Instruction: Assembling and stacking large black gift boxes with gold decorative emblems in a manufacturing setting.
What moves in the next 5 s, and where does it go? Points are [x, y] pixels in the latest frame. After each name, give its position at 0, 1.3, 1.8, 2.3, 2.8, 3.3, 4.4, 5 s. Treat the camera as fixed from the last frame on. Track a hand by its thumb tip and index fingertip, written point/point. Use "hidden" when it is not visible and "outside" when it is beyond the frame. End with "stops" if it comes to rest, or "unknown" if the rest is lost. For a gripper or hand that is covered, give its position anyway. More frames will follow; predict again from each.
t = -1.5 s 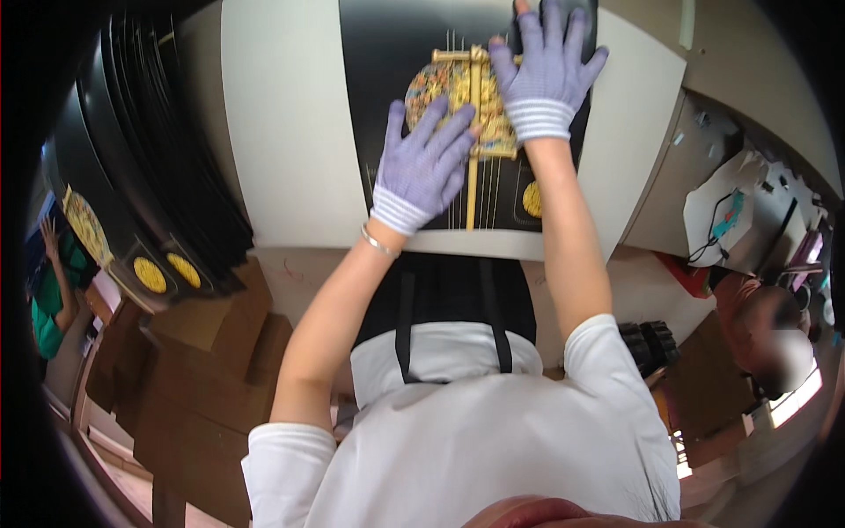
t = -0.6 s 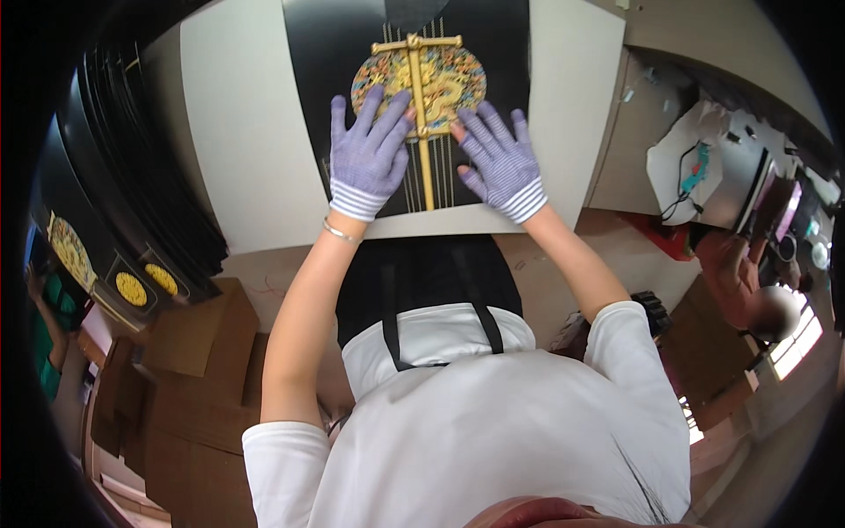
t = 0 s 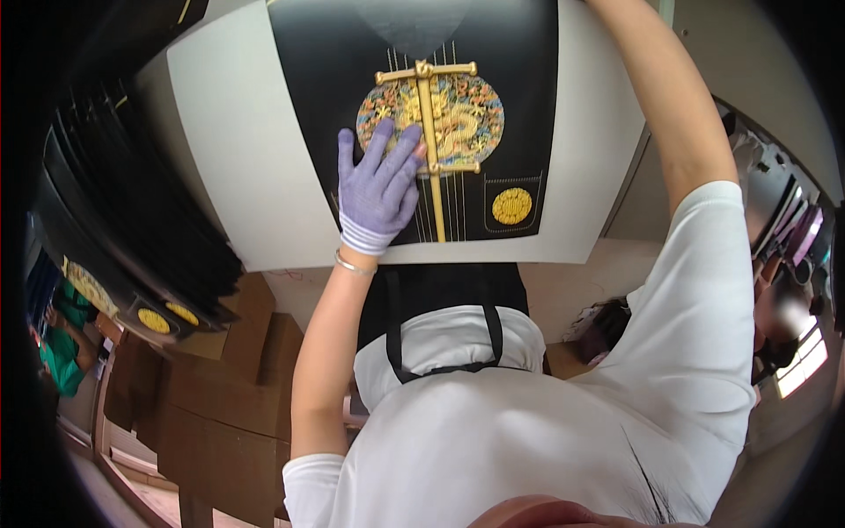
folded black gift box cover with gold dragon emblem: [425, 112] [138, 496] [147, 496] [147, 496] [166, 331] [103, 266] [95, 283] [91, 252]
black and gold cover sheet with white reverse: [251, 145] [251, 145] [421, 91] [385, 130] [427, 87] [438, 85] [471, 79] [483, 78]
left hand: [404, 178]/[420, 143] [144, 325]/[123, 316] [214, 334]/[203, 317] [364, 228]/[354, 186] [176, 201]/[140, 210] [95, 115]/[68, 134] [124, 135]/[86, 119] [147, 154]/[110, 135]
right hand: outside [251, 339]/[237, 291] [607, 180]/[631, 170] [596, 264]/[627, 234] [620, 199]/[630, 171] [611, 207]/[635, 189] [612, 211]/[644, 200] [630, 201]/[659, 191]

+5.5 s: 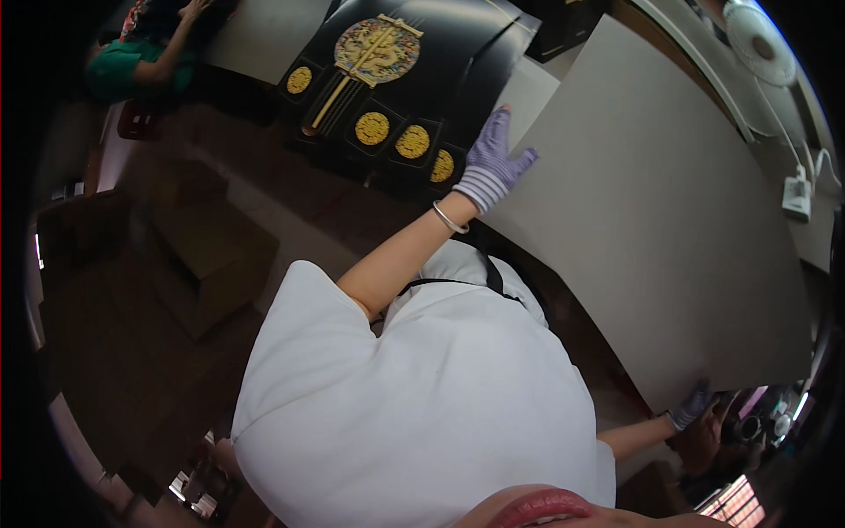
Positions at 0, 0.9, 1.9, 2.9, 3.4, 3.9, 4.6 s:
black and gold cover sheet with white reverse: [647, 218] [583, 210] [595, 217] [577, 227] stops
left hand: [534, 151]/[508, 106] [568, 219]/[583, 200] [506, 142]/[507, 127] [503, 162]/[520, 155] [585, 208]/[595, 185] [586, 215]/[597, 191] [574, 226]/[580, 202]
right hand: [698, 364]/[704, 351] [576, 230]/[584, 216] [686, 296]/[674, 271] [566, 256]/[575, 232] [562, 250]/[569, 249] stops

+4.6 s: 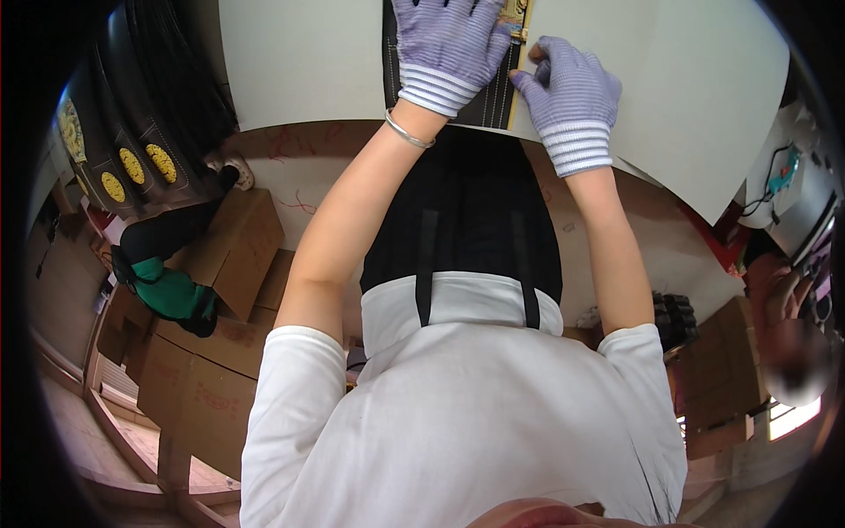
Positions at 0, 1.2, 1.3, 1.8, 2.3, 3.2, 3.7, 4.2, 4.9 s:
black and gold cover sheet with white reverse: [535, 33] outside outside outside outside outside outside stops
right hand: [512, 77]/[535, 61] [509, 108]/[540, 72] [506, 100]/[541, 65] [521, 75]/[538, 59] [429, 11]/outside outside outside outside outside

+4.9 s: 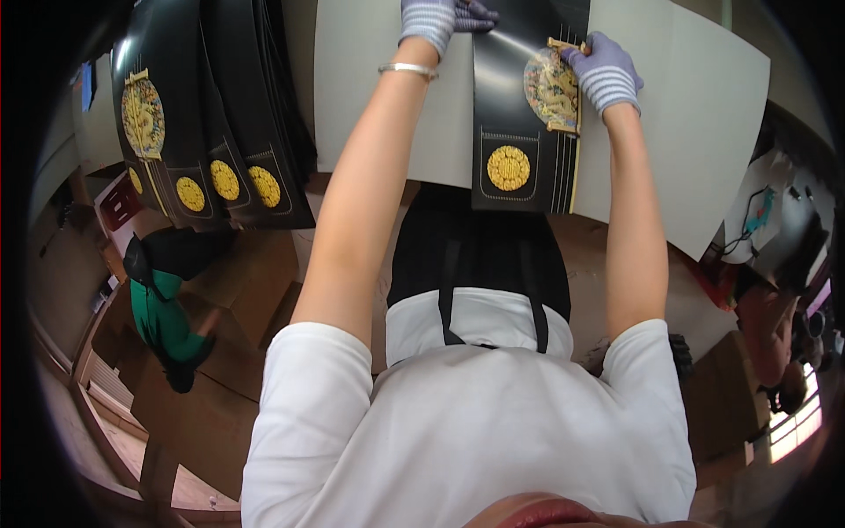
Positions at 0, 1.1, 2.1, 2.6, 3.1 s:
black and gold cover sheet with white reverse: [581, 92] [553, 134] [556, 124] [575, 117] [569, 133]
left hand: outside [376, 174]/[390, 112] [549, 162]/[521, 102] [570, 151]/[551, 101] [543, 134]/[537, 103]
right hand: [568, 48]/[584, 51] [490, 166]/[460, 139] [500, 184]/[490, 148] [566, 161]/[567, 147] [568, 162]/[575, 142]

